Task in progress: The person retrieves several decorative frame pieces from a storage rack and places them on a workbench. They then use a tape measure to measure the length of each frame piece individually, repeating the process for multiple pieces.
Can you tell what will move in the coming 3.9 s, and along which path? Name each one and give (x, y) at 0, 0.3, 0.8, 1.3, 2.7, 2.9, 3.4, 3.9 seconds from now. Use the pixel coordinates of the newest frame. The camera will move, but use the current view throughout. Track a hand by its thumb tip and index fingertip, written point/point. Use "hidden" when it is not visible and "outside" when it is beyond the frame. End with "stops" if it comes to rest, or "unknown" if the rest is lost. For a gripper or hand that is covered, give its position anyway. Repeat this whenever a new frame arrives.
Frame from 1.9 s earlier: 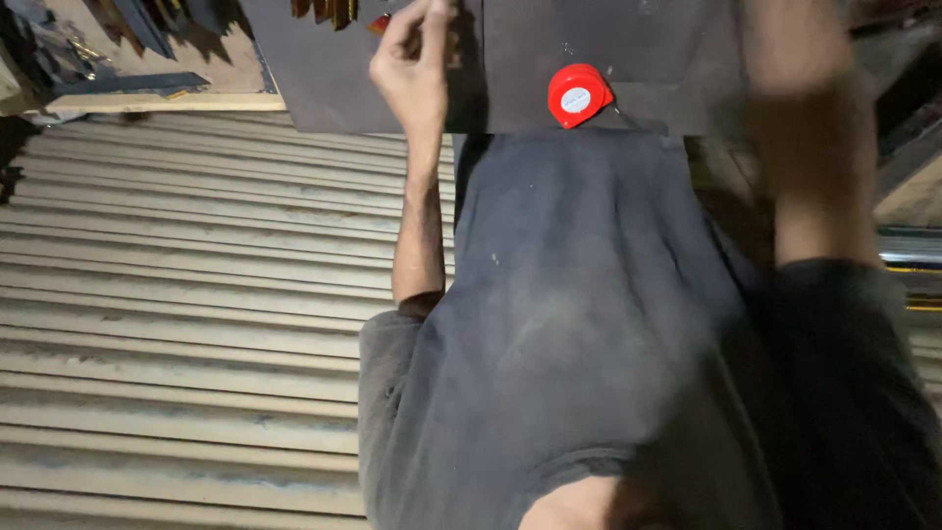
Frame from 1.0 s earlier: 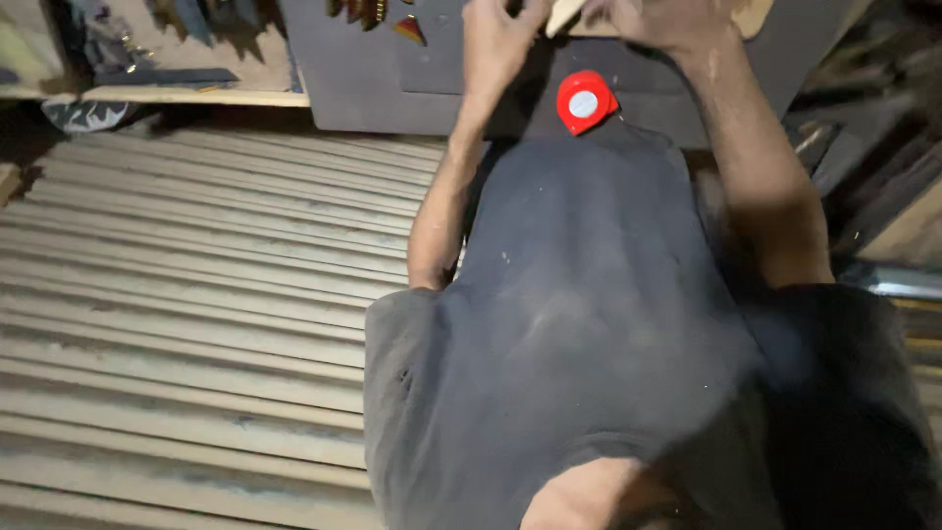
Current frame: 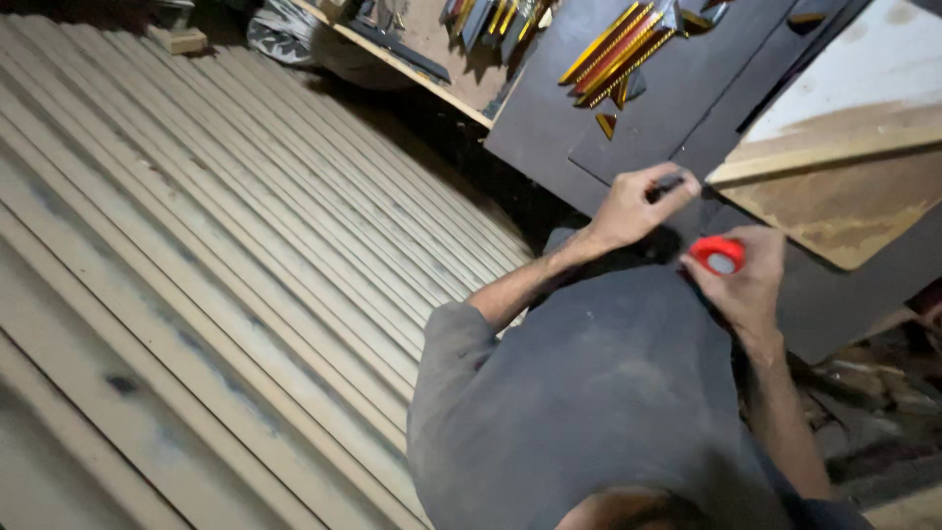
red tape measure: (718, 258) (724, 250) (748, 287) (747, 310) (763, 309) stops
dark red and gold frame piece: (665, 185) (678, 216) (648, 150) (666, 186) (638, 202) stops
left hand: (689, 192)/(689, 187) (704, 237)/(694, 224) (645, 142)/(652, 155) (639, 170)/(647, 154) (607, 178)/(595, 165) stops
right hand: (691, 262)/(725, 237) (700, 245)/(734, 243) (716, 267)/(732, 254) (719, 278)/(735, 270) stops

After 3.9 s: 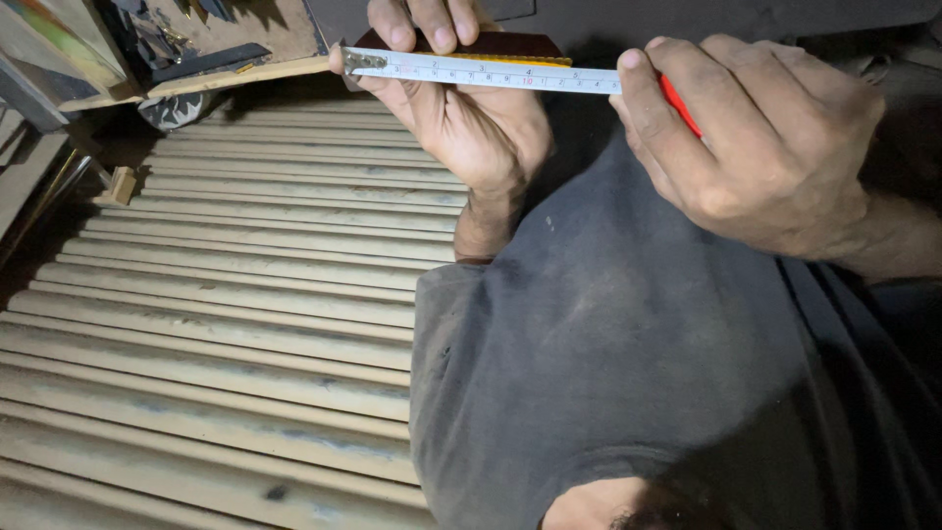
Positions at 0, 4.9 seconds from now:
red tape measure: (679, 106) outside
dark red and gold frame piece: (462, 47) outside
left hand: (399, 60)/(372, 63) outside

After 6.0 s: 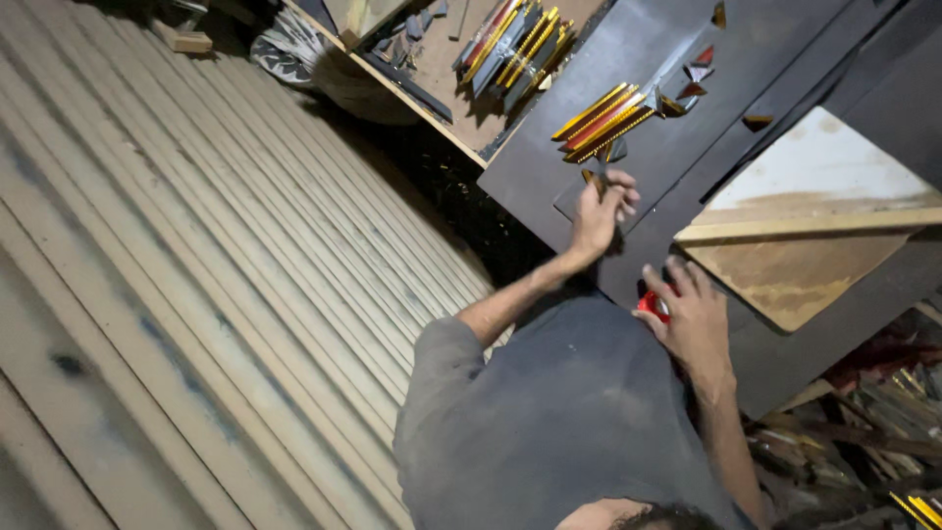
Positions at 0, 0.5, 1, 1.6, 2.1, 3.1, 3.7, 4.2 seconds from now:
red tape measure: (653, 306) (704, 305) (710, 325) (725, 358) (718, 356) (723, 385) stops
dark red and gold frame piece: (602, 188) (676, 272) (625, 185) (636, 196) (655, 226) (628, 244) stops
left hand: (623, 187)/(636, 192) (683, 281)/(675, 277) (645, 198)/(646, 209) (627, 205)/(625, 178) (644, 217)/(621, 178) (615, 235)/(582, 199) stops
right hand: (638, 309)/(648, 270) (687, 300)/(715, 282) (685, 306)/(708, 286) (710, 326)/(726, 319) (710, 318)/(724, 316) (718, 343)/(732, 341) stops

